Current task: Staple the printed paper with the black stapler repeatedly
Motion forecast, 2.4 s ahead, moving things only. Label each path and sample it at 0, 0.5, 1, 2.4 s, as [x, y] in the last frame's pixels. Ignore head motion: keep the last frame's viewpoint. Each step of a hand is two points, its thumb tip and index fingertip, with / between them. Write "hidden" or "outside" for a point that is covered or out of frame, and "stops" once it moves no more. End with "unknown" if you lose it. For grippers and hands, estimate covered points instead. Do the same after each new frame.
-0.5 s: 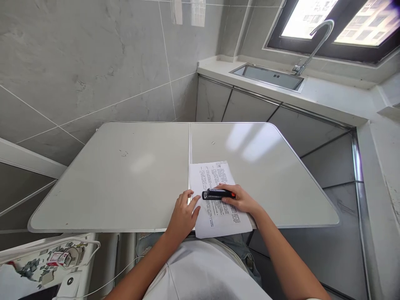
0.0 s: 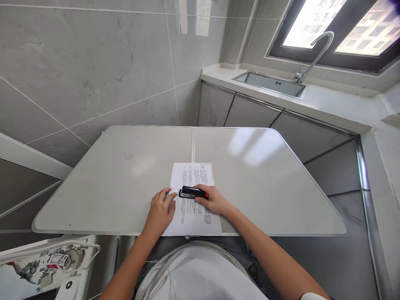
printed white paper: [194, 201] [169, 191] stops
black stapler: [194, 193] [167, 183] stops
left hand: [173, 201]/[178, 195] [148, 189]/[152, 184] [152, 191]/[154, 182] [153, 188]/[156, 178]
right hand: [197, 199]/[191, 191] [169, 189]/[165, 183] [191, 163]/[188, 162] [174, 150]/[170, 150]

